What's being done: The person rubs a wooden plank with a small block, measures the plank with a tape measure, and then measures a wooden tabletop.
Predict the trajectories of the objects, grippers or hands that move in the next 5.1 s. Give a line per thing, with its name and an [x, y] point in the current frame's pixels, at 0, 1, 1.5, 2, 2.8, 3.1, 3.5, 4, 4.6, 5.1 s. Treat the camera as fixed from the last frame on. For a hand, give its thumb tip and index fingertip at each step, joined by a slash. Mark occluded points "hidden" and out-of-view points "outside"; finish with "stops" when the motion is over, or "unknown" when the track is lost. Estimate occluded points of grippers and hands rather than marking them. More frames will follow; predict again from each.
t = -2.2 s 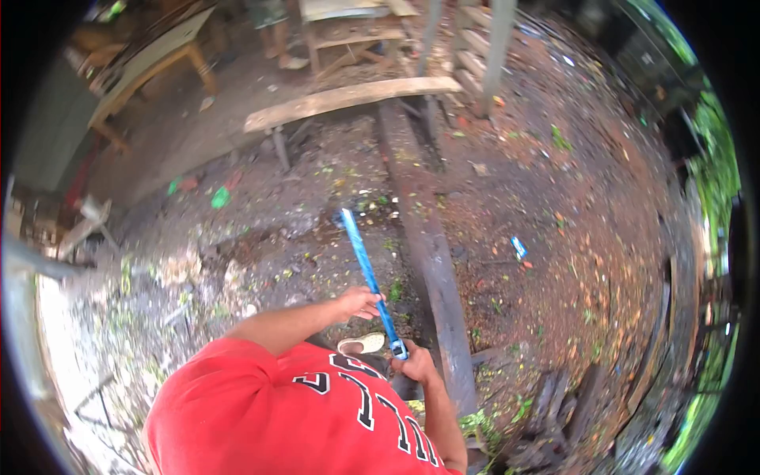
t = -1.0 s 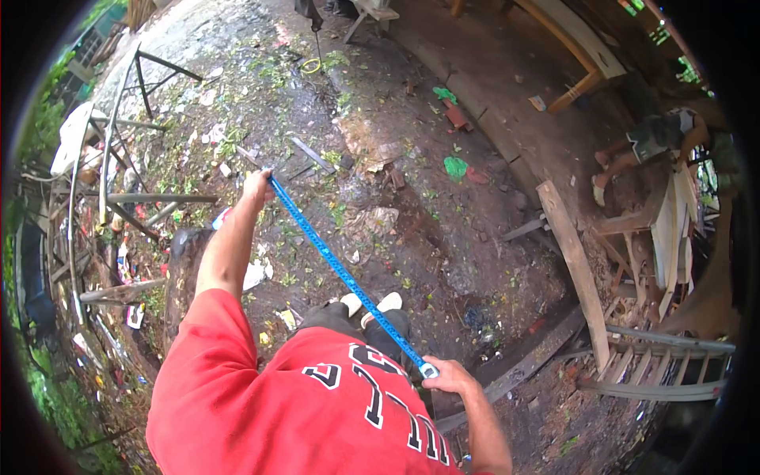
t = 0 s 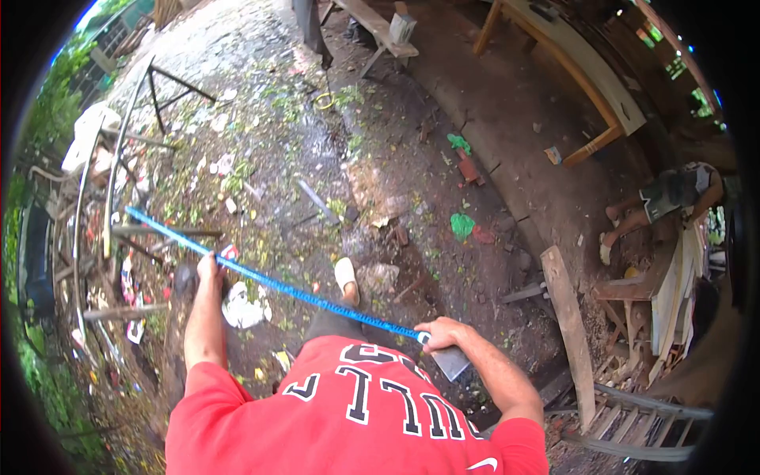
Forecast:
blue tape measure: [424, 338] [416, 166] [481, 80] [503, 20] outside outside outside outside outside outside
flat dark rectangular scraper: [450, 361] [437, 199] [501, 107] [522, 36] [529, 3] [534, 7] [541, 8] [530, 7] [548, 18] [548, 12]
left hand: [211, 250]/[215, 251] [315, 223]/[312, 227] [367, 109]/[366, 117] [426, 52]/[425, 56] outside outside outside outside outside outside
right hand: [427, 352]/[416, 328] [419, 172]/[414, 169] [487, 82]/[475, 81] [510, 20]/[501, 23] outside outside outside outside [556, 12]/[553, 13] outside

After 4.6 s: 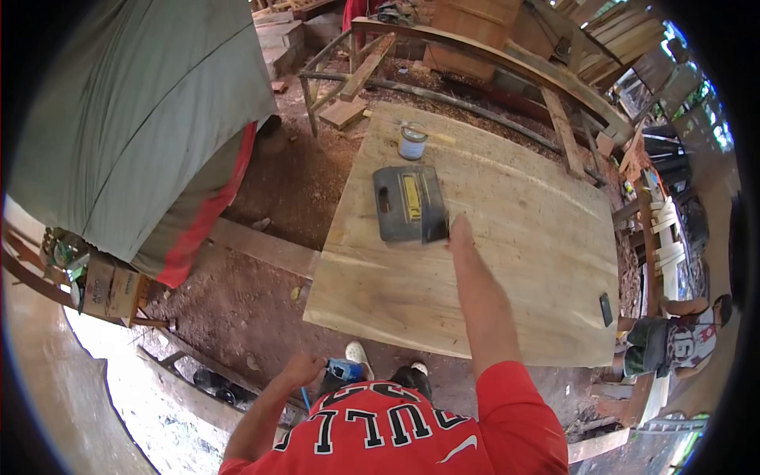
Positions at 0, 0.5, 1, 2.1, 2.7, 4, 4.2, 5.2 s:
blue tape measure: [343, 369] [343, 345] [441, 355] [384, 358] [438, 373] [428, 367] [409, 370] [411, 386]
flat dark rectangular scraper: [437, 227] [425, 197] stops
left hand: [324, 361]/[321, 366] [334, 337]/[334, 337] [205, 309]/[206, 315] [352, 347]/[354, 338] [263, 305]/[269, 295] [315, 420]/[326, 421] [320, 387]/[337, 386] [340, 376]/[346, 373]
right hand: [460, 217]/[452, 223] [340, 367]/[337, 335] [444, 371]/[428, 342] [381, 372]/[381, 354] [436, 384]/[431, 358] [405, 371]/[411, 361] [386, 374]/[395, 370] [386, 391]/[389, 387]

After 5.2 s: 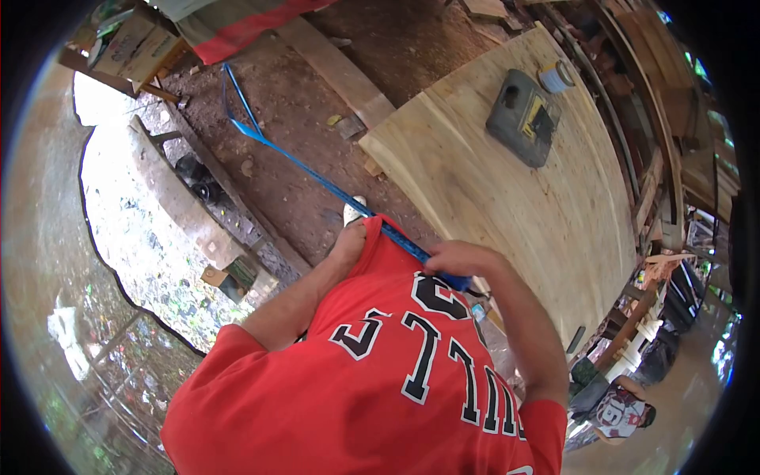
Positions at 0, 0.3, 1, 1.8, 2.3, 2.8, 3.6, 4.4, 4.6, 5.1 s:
blue tape measure: [454, 280] [493, 321] [469, 300] [483, 309] [511, 342] [438, 269] [481, 320] [468, 304] [479, 316] [510, 350]
left hand: [380, 224]/[389, 224] [375, 222]/[384, 224] [390, 243]/[396, 233] [394, 238]/[401, 239] [371, 229]/[375, 230] [386, 227]/[393, 230] [390, 233]/[399, 225] [385, 235]/[393, 236] [381, 236]/[381, 236] [381, 228]/[389, 227]
right hand: [430, 271]/[427, 267] [477, 311]/[474, 313] [444, 285]/[442, 285] [451, 289]/[452, 290] [496, 335]/[494, 333] [427, 265]/[425, 261] [460, 306]/[459, 302] [447, 295]/[444, 291] [457, 310]/[450, 299] [492, 342]/[490, 339]

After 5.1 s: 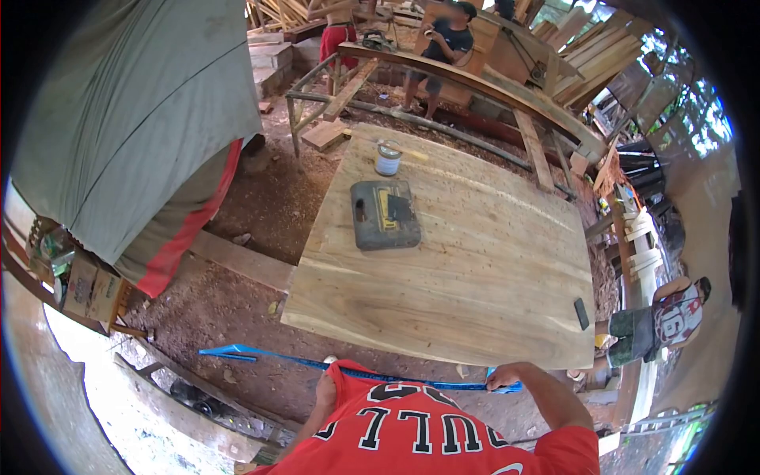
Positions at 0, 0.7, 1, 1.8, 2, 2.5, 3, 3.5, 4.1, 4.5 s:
blue tape measure: [505, 385] [421, 379] [490, 388] [424, 382] [478, 392] [487, 396] [465, 370] [449, 370] [451, 371] [445, 367]
left hand: [332, 373]/[339, 369] [341, 376]/[347, 371] [333, 378]/[337, 373] [340, 381]/[345, 378] [332, 379]/[339, 375] [331, 379]/[336, 373] [320, 381]/[333, 376] [325, 380]/[335, 371] [366, 379]/[373, 373] [366, 379]/[374, 379]
right hand: [487, 392]/[487, 390] [394, 381]/[397, 377] [466, 391]/[470, 391] [395, 385]/[401, 380] [453, 397]/[454, 394] [461, 400]/[462, 397] [444, 362]/[447, 363] [425, 363]/[430, 363] [420, 363]/[426, 364] [420, 361]/[421, 363]

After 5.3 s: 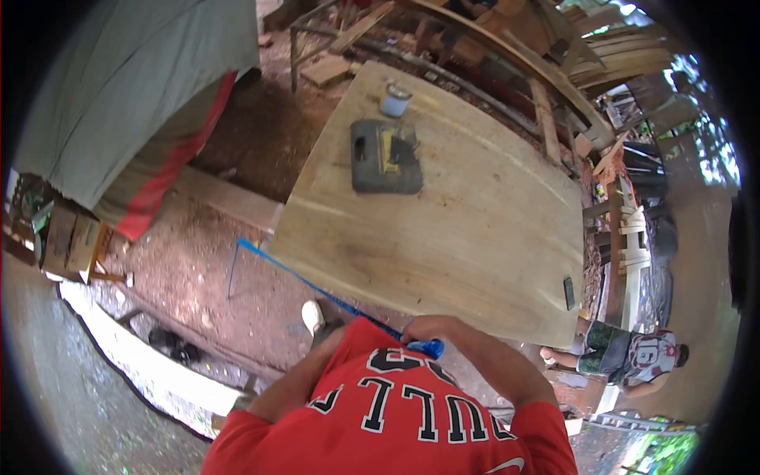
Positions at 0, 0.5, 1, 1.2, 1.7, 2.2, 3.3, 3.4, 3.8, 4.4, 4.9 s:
blue tape measure: [427, 348] [434, 354] [478, 376] [479, 373] [426, 355] [490, 378] [468, 372] [475, 377] [501, 389] [458, 364] [438, 353]
left hand: [367, 335]/[378, 333] [366, 330]/[365, 319] [347, 335]/[349, 326] [350, 334]/[350, 329] [348, 333]/[347, 325] [337, 329]/[335, 319] [341, 326]/[338, 310] [335, 323]/[332, 307] [339, 325]/[337, 308] [335, 324]/[332, 310] [337, 331]/[326, 311]
right hand: [402, 341]/[407, 341] [408, 352]/[408, 349] [457, 377]/[453, 379] [457, 372]/[455, 375] [403, 353]/[402, 346] [470, 380]/[469, 382] [443, 371]/[443, 368] [453, 377]/[452, 376] [479, 388]/[476, 390] [434, 358]/[433, 358] [427, 357]/[426, 359]

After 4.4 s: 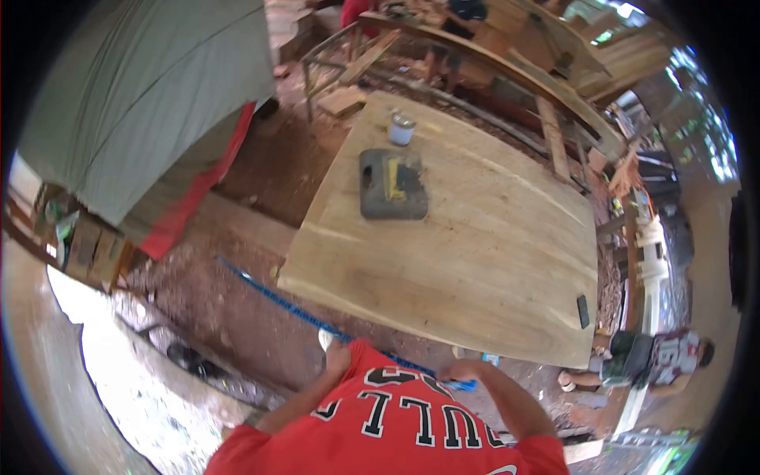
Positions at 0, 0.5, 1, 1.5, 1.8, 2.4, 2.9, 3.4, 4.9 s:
blue tape measure: [462, 384] [441, 372] [505, 407] [466, 390] [435, 380] [458, 396] [437, 374] [409, 358] [386, 346]
left hand: [343, 343]/[341, 329] [342, 348]/[333, 329] [339, 348]/[331, 328] [341, 352]/[336, 333] [346, 350]/[331, 329] [345, 348]/[333, 327] [322, 335]/[318, 321] [385, 313]/[385, 314] [353, 283]/[364, 285]
right hand: [438, 377]/[438, 378] [431, 376]/[432, 379] [500, 401]/[501, 403] [448, 386]/[451, 385] [402, 368]/[405, 366] [435, 385]/[436, 383] [423, 354]/[421, 352] [401, 347]/[398, 343] [382, 353]/[383, 328]

